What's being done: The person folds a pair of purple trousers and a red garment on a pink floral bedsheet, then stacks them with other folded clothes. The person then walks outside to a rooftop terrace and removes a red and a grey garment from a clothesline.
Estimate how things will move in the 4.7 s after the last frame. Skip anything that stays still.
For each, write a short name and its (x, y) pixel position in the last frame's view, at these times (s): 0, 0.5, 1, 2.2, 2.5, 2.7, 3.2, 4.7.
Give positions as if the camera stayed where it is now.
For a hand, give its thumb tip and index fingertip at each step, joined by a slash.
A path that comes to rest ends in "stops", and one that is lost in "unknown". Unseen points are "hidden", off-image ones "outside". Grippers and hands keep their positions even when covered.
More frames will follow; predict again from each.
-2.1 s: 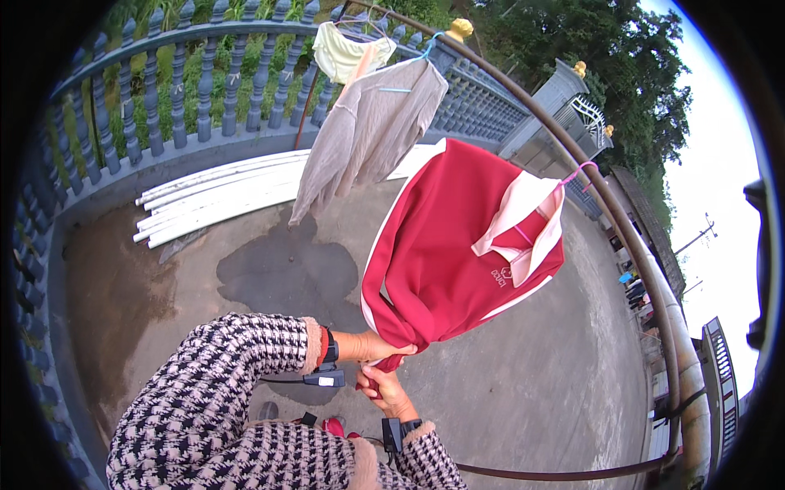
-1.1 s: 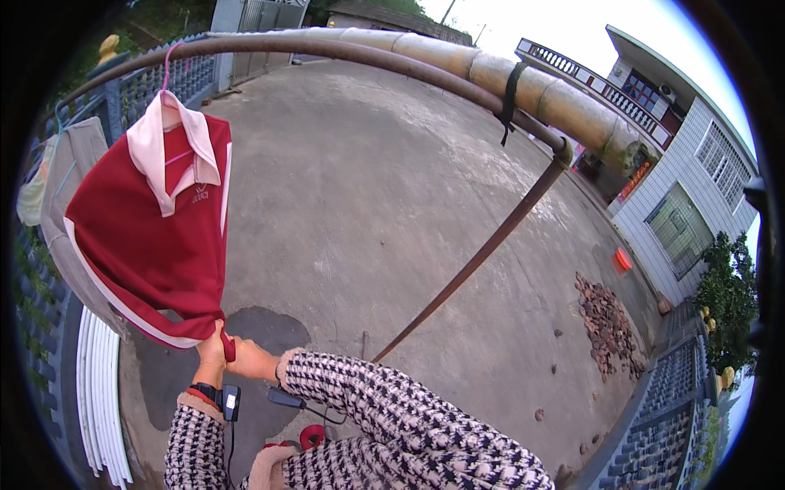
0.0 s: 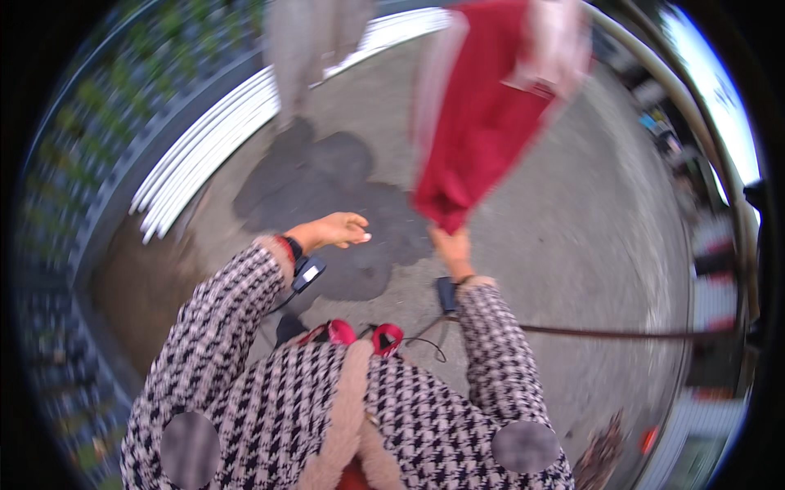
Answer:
red shirt with white collar and sleeve stripes: (491, 104) (575, 225) (607, 270) (615, 440) stops
light grey knit cardigan: (313, 43) (313, 43) (313, 43) (487, 164) (486, 115) (488, 124) (496, 133) (495, 176)
left hand: (365, 236)/(361, 224) (269, 258)/(269, 259) (410, 213)/(387, 169) (385, 222)/(390, 218) (391, 215)/(401, 207) (388, 211)/(399, 207) (383, 217)/(395, 222) (414, 168)/(410, 179)
right hand: (434, 230)/(439, 224) (491, 279)/(494, 290) (455, 200)/(452, 202) (414, 262)/(396, 257) (427, 269)/(396, 248) (431, 251)/(411, 238) (383, 233)/(357, 226) (351, 212)/(373, 203)

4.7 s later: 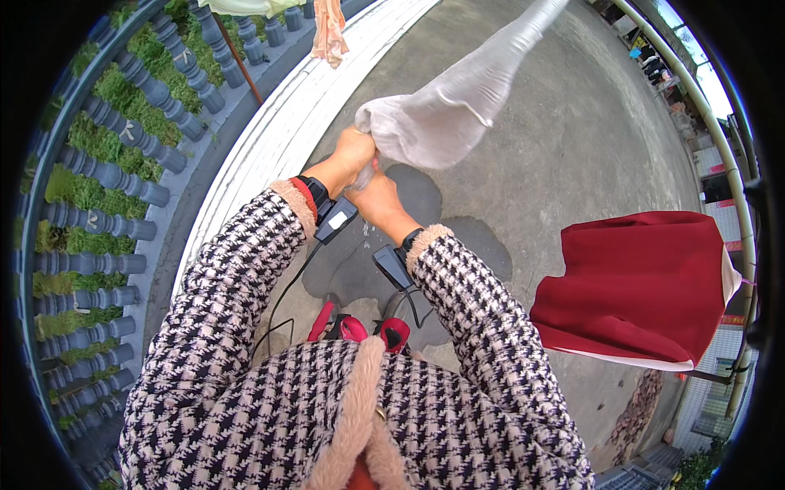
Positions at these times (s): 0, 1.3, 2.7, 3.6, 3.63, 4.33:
light grey knit cardigan: (448, 104) (443, 64) (453, 57) (442, 46) (446, 44) (461, 47)
left hand: (380, 131)/(382, 141) (359, 178)/(361, 180) (420, 114)/(438, 128) (487, 126)/(485, 133) (490, 128)/(488, 134) (495, 144)/(500, 159)
right hand: (350, 192)/(362, 175) (507, 134)/(530, 133) (491, 118)/(476, 118) (510, 178)/(464, 174) (513, 176)/(470, 168) (490, 163)/(460, 162)

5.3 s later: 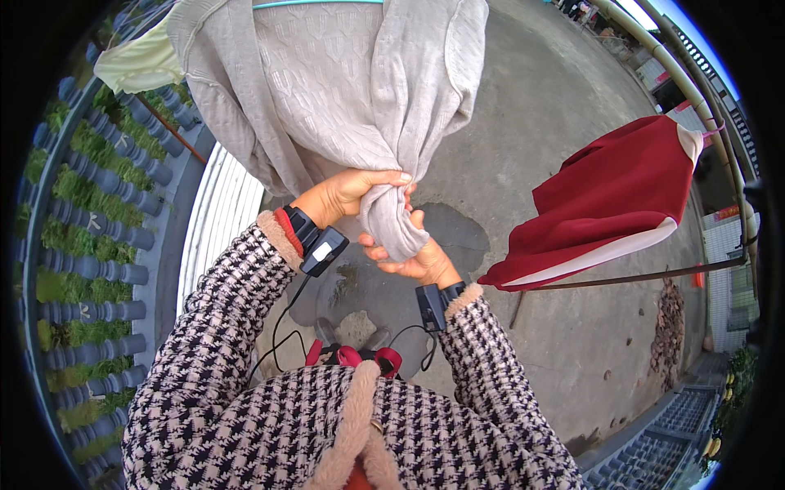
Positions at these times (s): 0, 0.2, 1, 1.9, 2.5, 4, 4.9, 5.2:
light grey knit cardigan: (343, 86) (328, 89) (281, 111) (306, 87) (310, 92) (279, 108) (294, 86) (294, 86)
left hand: (407, 174)/(411, 189) (400, 166)/(400, 179) (368, 145)/(363, 150) (378, 148)/(376, 167) (374, 180)/(381, 201) (375, 124)/(368, 127) (343, 157)/(333, 161) (307, 188)/(294, 178)
right hand: (417, 210)/(366, 219) (399, 214)/(366, 218) (344, 206)/(367, 184) (403, 194)/(337, 207) (376, 206)/(336, 207) (339, 166)/(359, 162) (381, 176)/(408, 164) (396, 200)/(405, 197)

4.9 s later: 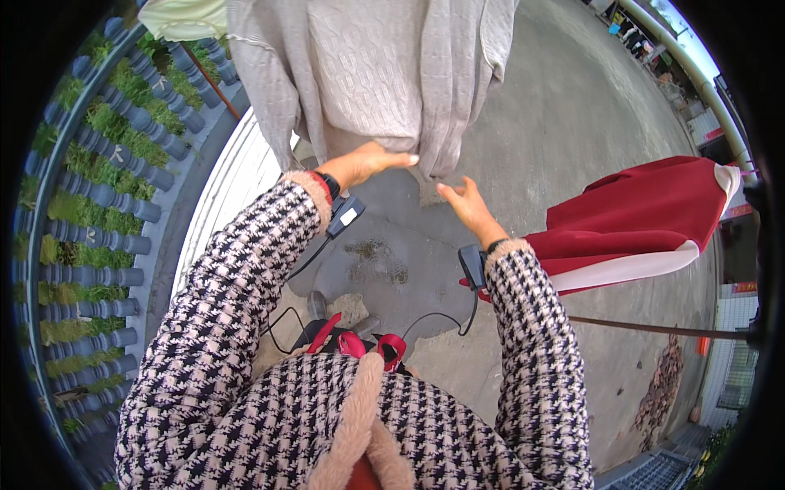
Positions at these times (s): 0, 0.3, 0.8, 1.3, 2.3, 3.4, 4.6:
light grey knit cardigan: (374, 73) (374, 73) (463, 51) (562, 155) (514, 254) stops
peach stockings: hidden outside outside outside (395, 71) (432, 39) (469, 102)
pale yellow underwear: (184, 17) (184, 17) (184, 17) (184, 17) (184, 17) (184, 17) (295, 3)
left hand: (411, 161)/(396, 160) (363, 180)/(349, 165) (358, 154)/(342, 125) (304, 127)/(294, 117) (406, 118)/(409, 123) (417, 105)/(400, 112) (322, 44)/(333, 54)
right hand: (443, 188)/(468, 180) (447, 213)/(455, 210) (411, 181)/(420, 169) (471, 225)/(481, 225) (412, 189)/(377, 182) (349, 140)/(356, 143) (343, 54)/(341, 53)

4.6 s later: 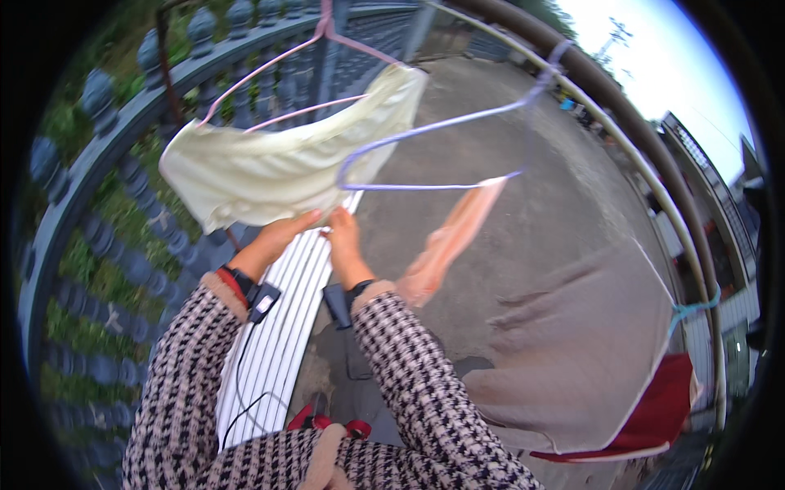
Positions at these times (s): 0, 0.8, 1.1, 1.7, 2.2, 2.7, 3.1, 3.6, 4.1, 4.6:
pale yellow underwear: (288, 165) (254, 240) (240, 256) (250, 246) (278, 272) (249, 264) (235, 260) (237, 257) (101, 252) (101, 252)
left hand: (314, 212)/(322, 219) (307, 196)/(299, 217) (305, 197)/(294, 220) (306, 200)/(298, 218) (311, 247)/(316, 249) (300, 228)/(289, 243) (291, 228)/(283, 242) (287, 230)/(278, 242) (285, 232)/(292, 230) (150, 235)/(153, 235)
right hand: (330, 218)/(326, 216) (355, 308)/(346, 308) (371, 339)/(360, 341) (345, 343)/(335, 348) (345, 353)/(334, 357) (354, 356)/(342, 362) (359, 362)/(347, 366) (361, 367)/(351, 369) (415, 400)/(403, 402) (464, 437)/(456, 437)

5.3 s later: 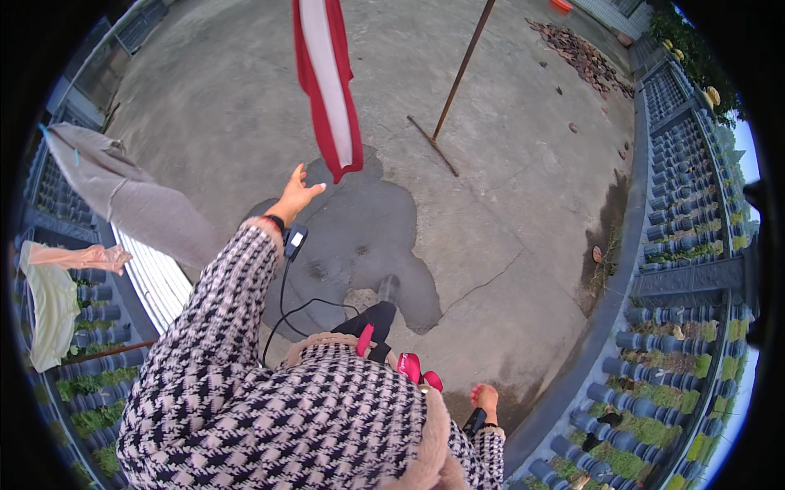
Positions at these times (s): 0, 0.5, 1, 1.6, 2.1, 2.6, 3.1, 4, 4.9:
red shirt with white collar and sleeve stripes: (325, 80) (280, 66) (269, 98) (216, 141) (173, 147) (157, 145) (143, 157) (147, 180) (138, 131)
left hand: (325, 187)/(303, 168) (360, 173)/(355, 172) (363, 183)/(356, 186) (292, 188)/(297, 205) (264, 204)/(274, 221) (247, 218)/(245, 239) (263, 218)/(266, 220) (261, 93)/(270, 102) (298, 79)/(314, 81)
right hand: (481, 385)/(476, 385) (538, 372)/(532, 371) (572, 315)/(566, 320) (581, 317)/(574, 322) (578, 305)/(569, 309) (560, 223)/(552, 230) (537, 181)/(531, 189) (560, 255)/(554, 261) (316, 80)/(313, 83)

